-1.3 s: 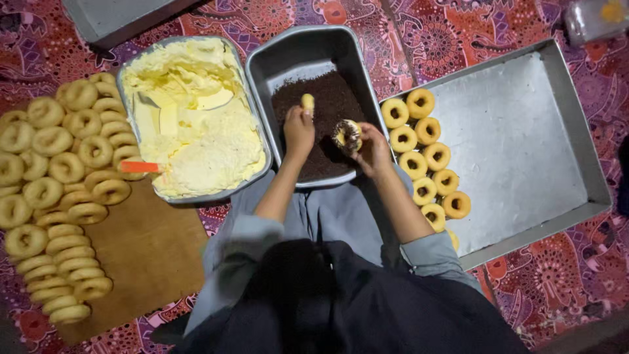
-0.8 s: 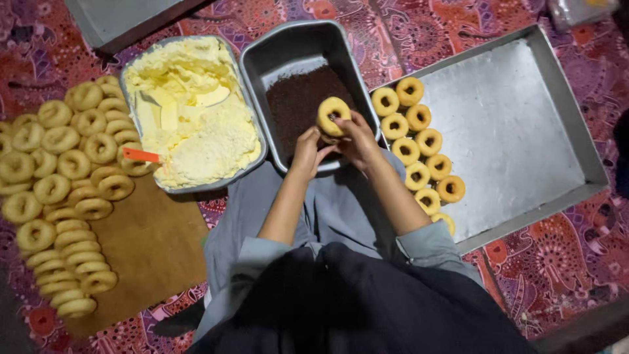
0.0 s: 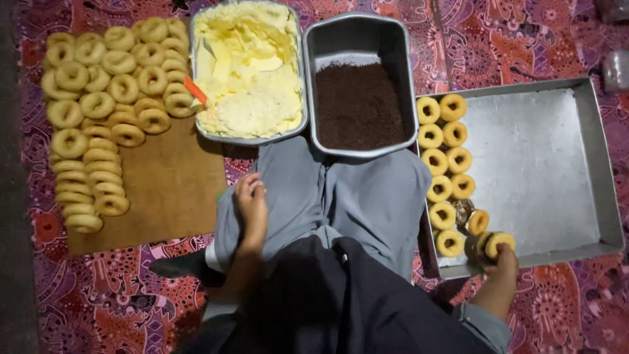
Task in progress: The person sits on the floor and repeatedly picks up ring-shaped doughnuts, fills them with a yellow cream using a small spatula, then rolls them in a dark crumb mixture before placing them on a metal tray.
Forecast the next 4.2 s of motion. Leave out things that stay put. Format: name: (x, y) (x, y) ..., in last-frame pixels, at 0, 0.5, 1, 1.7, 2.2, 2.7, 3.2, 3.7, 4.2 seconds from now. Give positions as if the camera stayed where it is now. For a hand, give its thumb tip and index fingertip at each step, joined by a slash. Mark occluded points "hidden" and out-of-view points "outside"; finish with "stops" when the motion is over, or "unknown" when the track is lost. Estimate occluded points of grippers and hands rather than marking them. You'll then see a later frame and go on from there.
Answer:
plain yellow ring doughnut: (499, 245) (507, 235) (450, 226) (446, 228) (446, 228) (446, 228) (445, 228) (448, 227) (470, 227)
crumb-coated ring doughnut: (486, 249) (492, 237) hidden hidden hidden hidden hidden hidden hidden
golden-brown ring doughnut: (478, 222) (478, 222) (478, 222) (478, 222) (480, 202) (469, 198) stops
right hand: (501, 236)/(493, 232) (507, 230)/(509, 226) (453, 227)/(457, 221) (476, 215)/(494, 205) (464, 207)/(488, 198) (460, 226)/(470, 230) (447, 229)/(455, 231) (452, 229)/(462, 228) (470, 226)/(470, 225)

